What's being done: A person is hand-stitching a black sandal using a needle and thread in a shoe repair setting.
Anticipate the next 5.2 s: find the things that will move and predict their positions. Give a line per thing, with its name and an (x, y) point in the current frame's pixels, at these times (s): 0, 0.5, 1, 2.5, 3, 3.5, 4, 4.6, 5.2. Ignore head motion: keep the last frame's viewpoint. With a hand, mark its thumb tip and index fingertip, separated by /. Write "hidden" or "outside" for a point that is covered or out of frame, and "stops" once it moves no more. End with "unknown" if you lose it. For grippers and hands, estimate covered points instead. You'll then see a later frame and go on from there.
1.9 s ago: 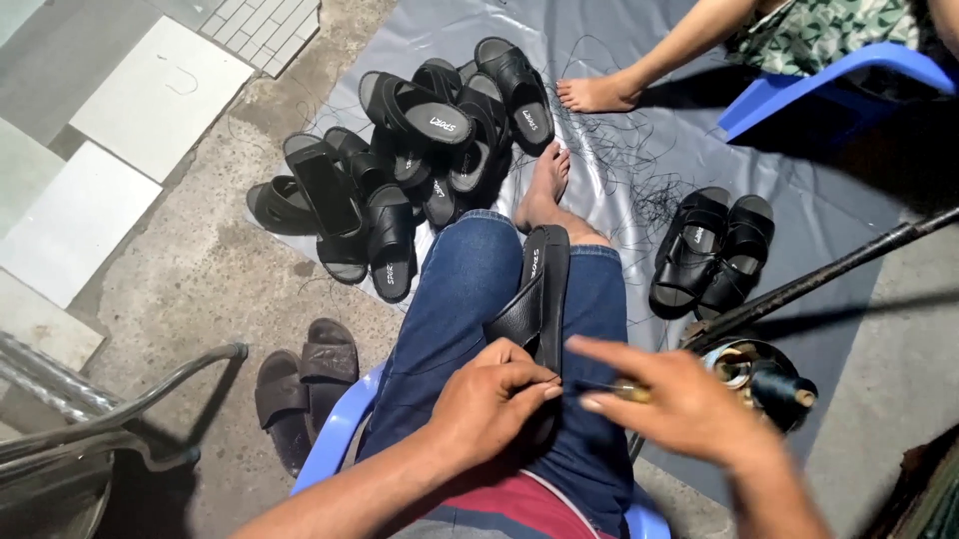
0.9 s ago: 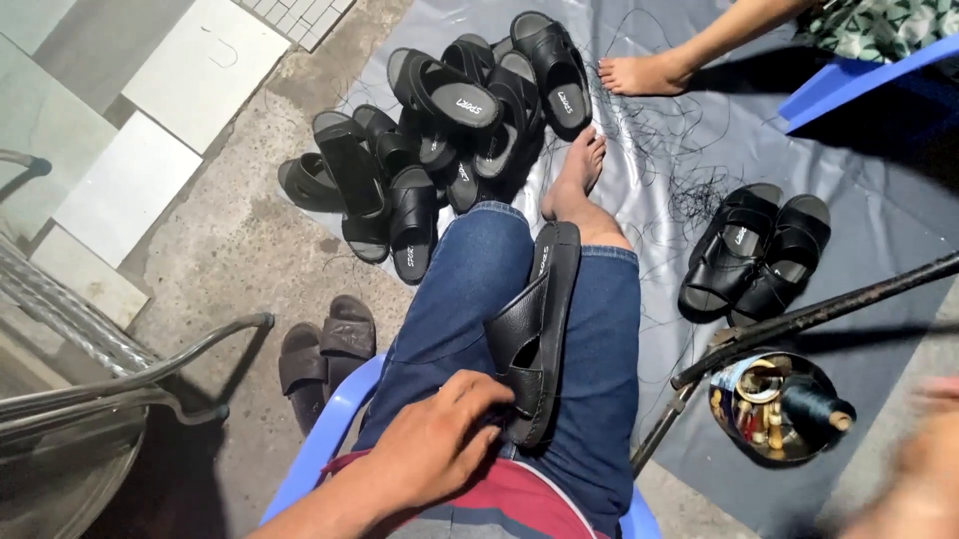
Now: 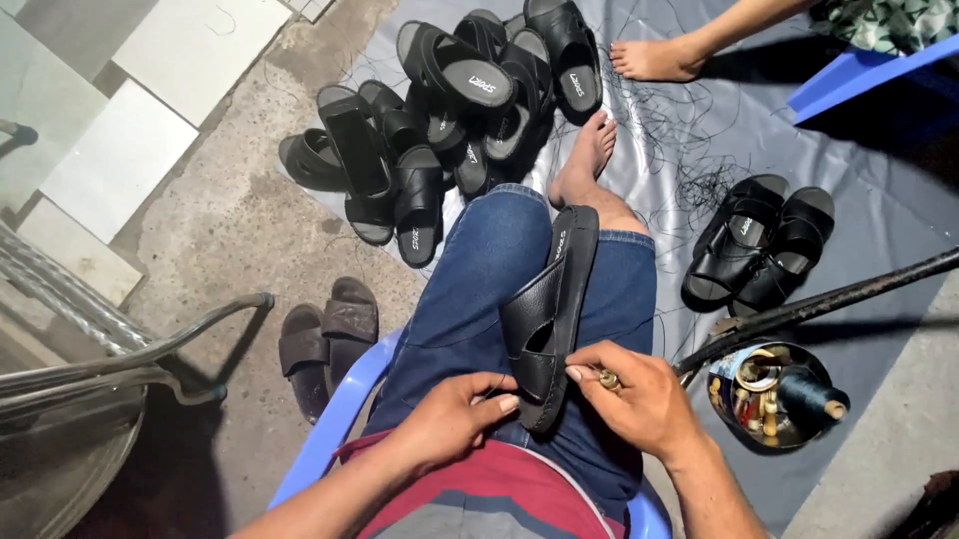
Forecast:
left hand: (515, 400)/(523, 390) (450, 380)/(458, 411) (492, 440)/(492, 393) (531, 393)/(518, 409) (535, 398)/(523, 407) (534, 404)/(524, 421) (538, 404)/(526, 424) (465, 452)/(465, 455) (527, 405)/(501, 387)
right hand: (578, 371)/(571, 368) (823, 388)/(828, 384) (889, 504)/(871, 452) (598, 414)/(553, 385) (584, 418)/(558, 384) (582, 419)/(556, 381) (564, 399)/(556, 384) (571, 388)/(565, 381) (568, 383)/(562, 381)

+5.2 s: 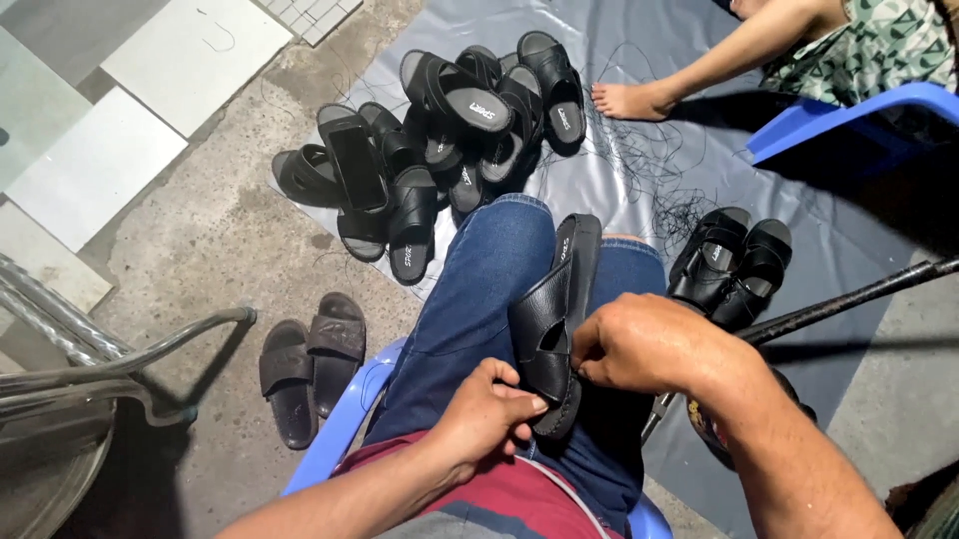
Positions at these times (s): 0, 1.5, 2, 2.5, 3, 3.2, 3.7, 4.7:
left hand: (544, 398)/(517, 383) (459, 420)/(471, 405) (518, 425)/(525, 421) (540, 403)/(512, 383) (545, 401)/(522, 378) (534, 399)/(519, 382) (592, 385)/(599, 379) (561, 405)/(565, 405)
right hand: (588, 372)/(581, 372) (590, 386)/(581, 376) (588, 383)/(587, 376) (585, 376)/(587, 372) (580, 383)/(589, 381) (601, 394)/(576, 373) (676, 390)/(620, 349) outside

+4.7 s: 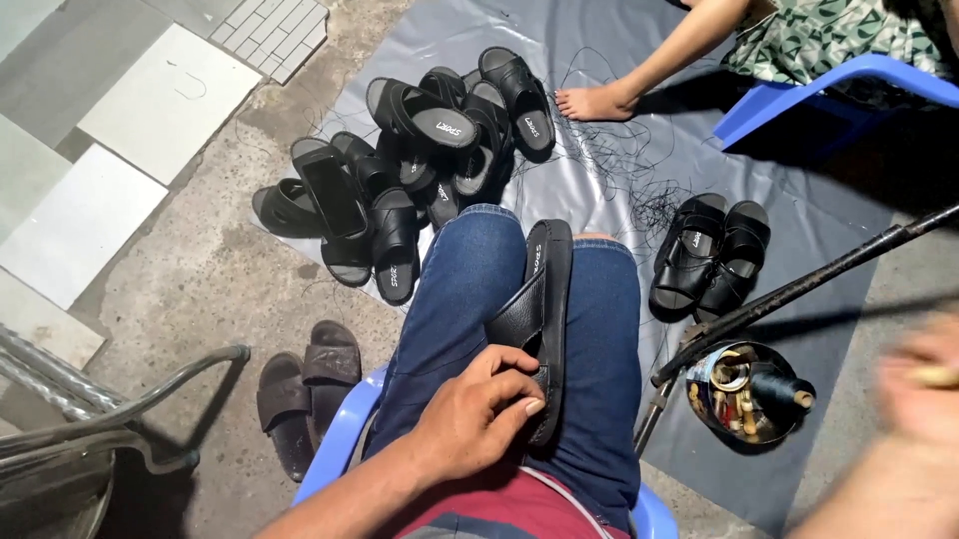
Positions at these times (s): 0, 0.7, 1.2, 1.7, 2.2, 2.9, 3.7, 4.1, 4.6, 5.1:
black cross-strap sandal: (538, 322) (534, 334) (531, 333) (531, 334) (531, 334) (529, 335) (534, 340) (539, 335) (534, 305) (496, 330)
stitching awl: (938, 376) (612, 379) (612, 379) (605, 374) (608, 378) (609, 392) (636, 372) (586, 241) (691, 375) (650, 432)
left hand: (532, 406)/(537, 406) (495, 437)/(498, 441) (516, 430)/(514, 408) (421, 447)/(403, 453) (487, 435)/(479, 378) (514, 418)/(513, 412) (504, 415)/(516, 422) (521, 373)/(516, 402) (454, 330)/(447, 317) (395, 348)/(382, 307)
right hand: outside (579, 377)/(576, 373) (579, 372)/(573, 367) (572, 369)/(568, 362) (575, 372)/(571, 367) (574, 385)/(567, 381) (598, 374)/(586, 357) (546, 235)/(568, 223) (617, 363)/(640, 291) (582, 415)/(612, 357)

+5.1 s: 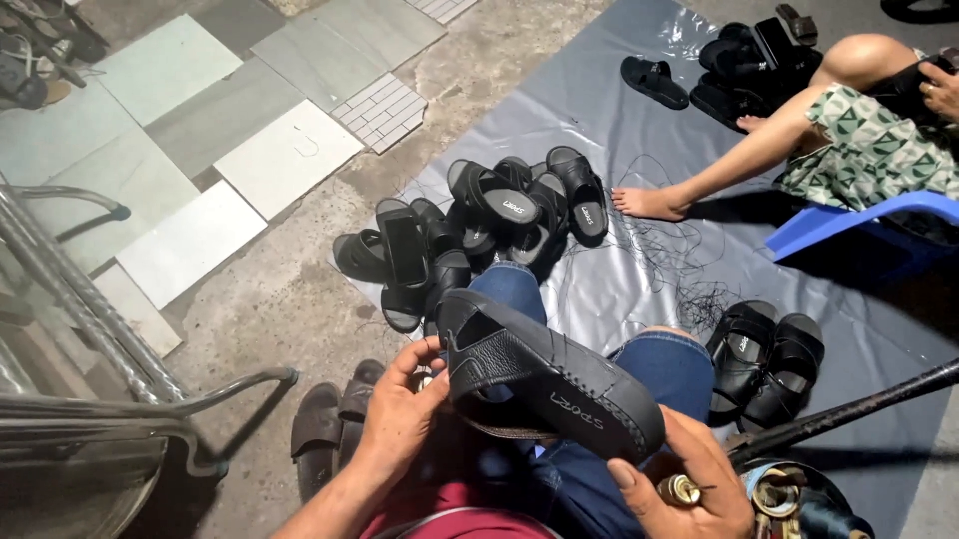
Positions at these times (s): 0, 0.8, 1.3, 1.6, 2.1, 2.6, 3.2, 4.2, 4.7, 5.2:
black cross-strap sandal: (542, 377) (612, 416) (562, 395) (568, 394) (597, 398) (574, 392) (574, 389) (576, 389) (584, 381) (586, 390)
stitching awl: (679, 490) (737, 461) (677, 469) (679, 471) (718, 466) (628, 308) (618, 477) (716, 528) hidden hidden
left hand: (450, 379)/(445, 342) (533, 456)/(533, 443) (475, 389)/(474, 362) (471, 390)/(464, 358) (495, 407)/(494, 378) (542, 449)/(539, 462) (412, 409)/(378, 439) (579, 461)/(543, 457) (571, 458)/(559, 453) (562, 432)/(555, 417)
right hand: (616, 464)/(648, 413) (676, 427)/(703, 385) (615, 455)/(647, 374) (622, 466)/(653, 382) (653, 455)/(692, 374) (597, 296)/(621, 291) (582, 466)/(587, 474) (677, 519)/(686, 533) unknown

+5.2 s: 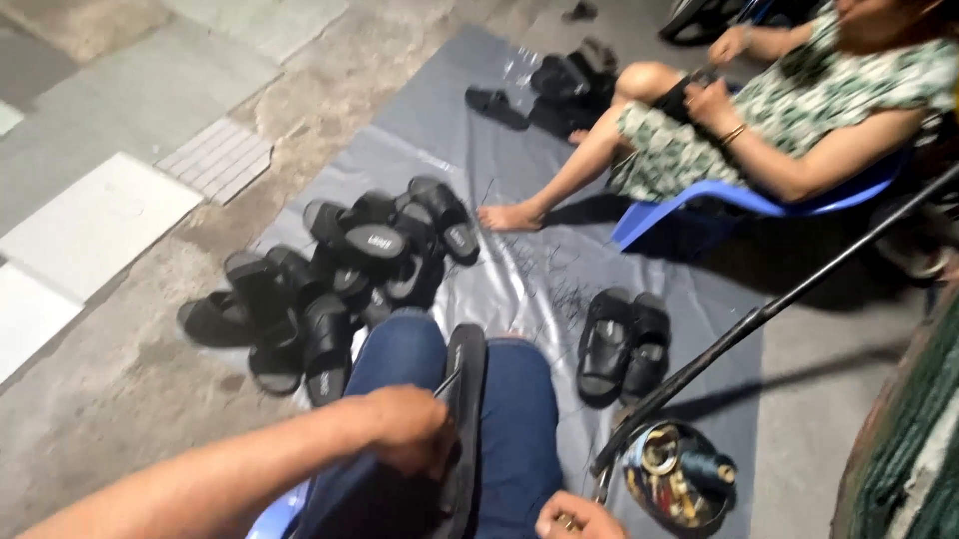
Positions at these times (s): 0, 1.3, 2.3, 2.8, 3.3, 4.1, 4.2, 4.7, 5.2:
stitching awl: hidden (581, 498) (456, 474) (464, 466) (458, 473) (476, 448) (476, 436) (530, 444) (527, 471)
black stitching thread: hidden (518, 507) hidden hidden hidden (430, 468) (445, 436) hidden hidden
left hand: (437, 481)/(431, 465) (442, 416)/(448, 420) outside (430, 535)/outside (429, 508)/(436, 502) (395, 484)/(414, 475) (406, 479)/(427, 462) (457, 508)/(412, 514) (448, 488)/(440, 502)

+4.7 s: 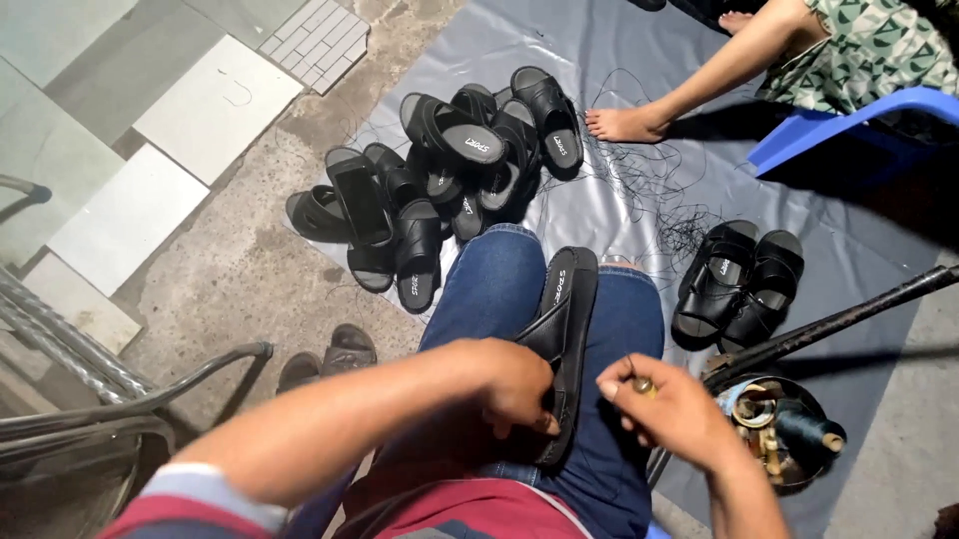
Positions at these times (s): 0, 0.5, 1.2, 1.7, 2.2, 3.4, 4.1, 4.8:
black cross-strap sandal: (559, 352) (567, 355) (581, 352) (565, 358) (604, 335) (611, 399) (617, 414) (592, 425)
stitching awl: (643, 385) (633, 409) (638, 396) (640, 425) (710, 499) (726, 490) (735, 506) (689, 507)
left hand: (559, 435)/(511, 430) (550, 413)/(538, 423) (569, 442)/(561, 447) (554, 448)/(522, 438) (599, 358)/(603, 382) (606, 417)/(583, 412) (587, 413)/(586, 422) (586, 459)/(576, 460)
right hand: (602, 389)/(601, 395) (601, 405)/(598, 416) (609, 393)/(599, 398) (609, 412)/(607, 424) (660, 454)/(675, 437) (690, 457)/(696, 418) (695, 475)/(701, 436) (643, 495)/(649, 440)

